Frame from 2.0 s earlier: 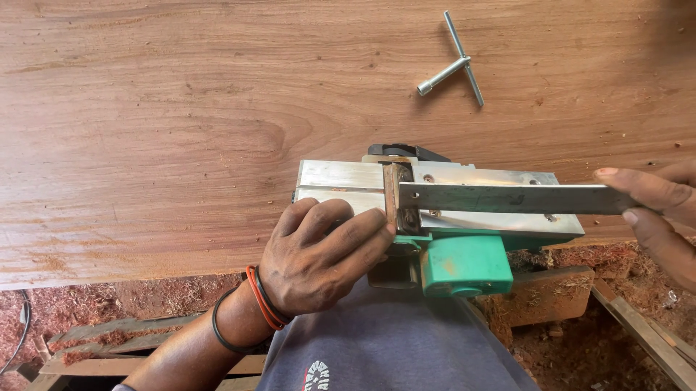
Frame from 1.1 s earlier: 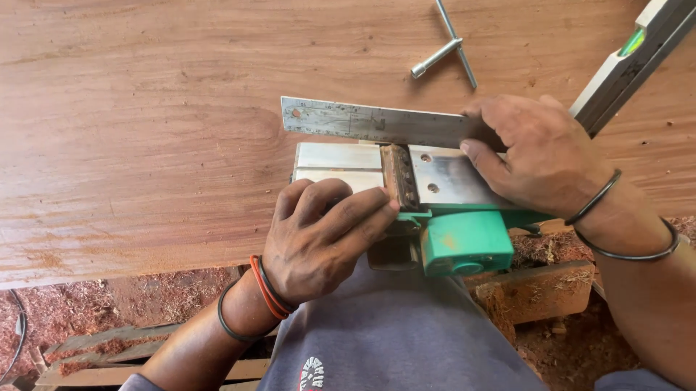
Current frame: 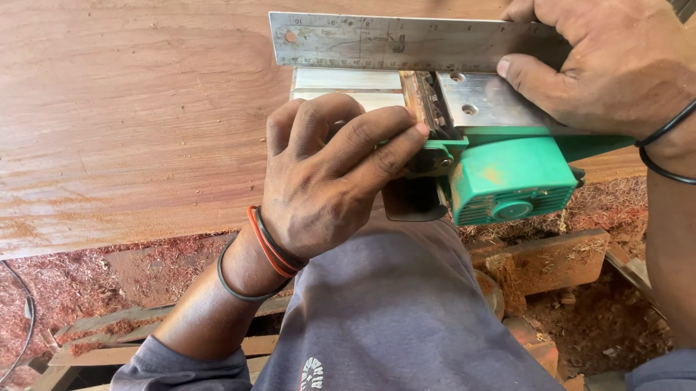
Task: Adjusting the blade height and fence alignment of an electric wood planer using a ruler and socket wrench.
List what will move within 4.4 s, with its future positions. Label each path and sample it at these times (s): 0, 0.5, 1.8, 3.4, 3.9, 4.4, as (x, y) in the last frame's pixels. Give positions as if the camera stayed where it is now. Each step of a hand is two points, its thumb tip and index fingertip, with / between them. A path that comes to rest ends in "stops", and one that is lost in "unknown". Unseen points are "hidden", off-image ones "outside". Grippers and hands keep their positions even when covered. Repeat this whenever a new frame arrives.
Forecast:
left hand: (391, 162)/(425, 120) (382, 162)/(418, 127) (387, 165)/(413, 133) (391, 158)/(425, 124) (392, 156)/(428, 125) (389, 157)/(435, 127)

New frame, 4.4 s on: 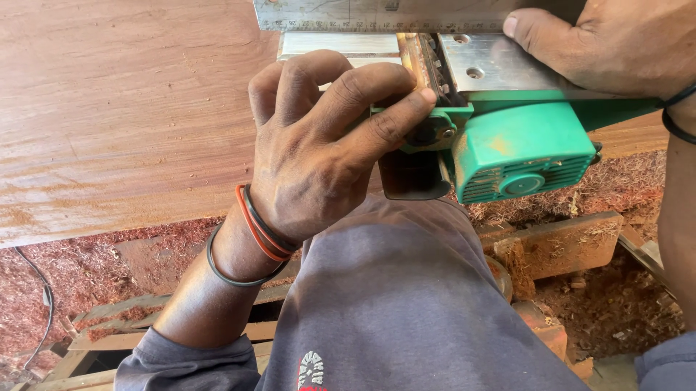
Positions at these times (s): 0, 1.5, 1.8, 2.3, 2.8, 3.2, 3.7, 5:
steel try square ruler: (413, 14) (409, 9) (412, 6) (406, 5) (406, 6) (406, 6) (406, 13) (584, 95)
left hand: (376, 131)/(423, 95) (384, 137)/(416, 90) (367, 141)/(411, 103) (363, 140)/(411, 103) (361, 141)/(411, 105) (366, 136)/(406, 104) (381, 136)/(406, 101) (377, 146)/(408, 101)
right hand: (558, 30)/(592, 45) (502, 34)/(503, 0) (505, 29)/outside (504, 29)/outside (502, 31)/outside (503, 32)/outside (502, 34)/outside outside

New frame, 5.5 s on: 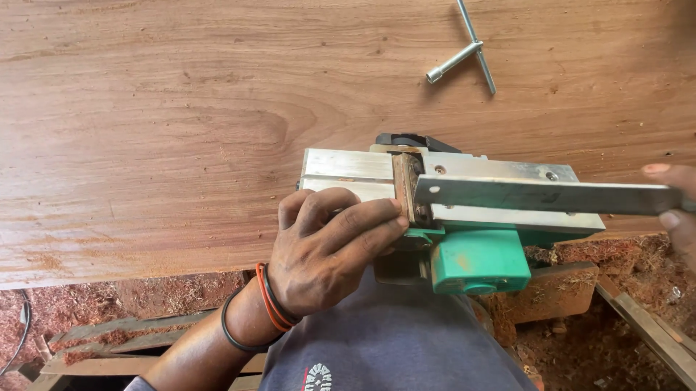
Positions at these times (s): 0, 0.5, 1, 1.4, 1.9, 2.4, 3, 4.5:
steel try square ruler: (547, 195) (547, 199) (541, 202) (544, 193) (536, 184) (532, 174) (530, 163) (503, 96)
right hand: (663, 204)/(642, 180) (669, 205)/(653, 178) (653, 208)/(633, 182) (652, 201)/(642, 175) (639, 195)/(629, 164) (634, 190)/(624, 155) (633, 182)/(619, 146) (578, 150)/(581, 112)

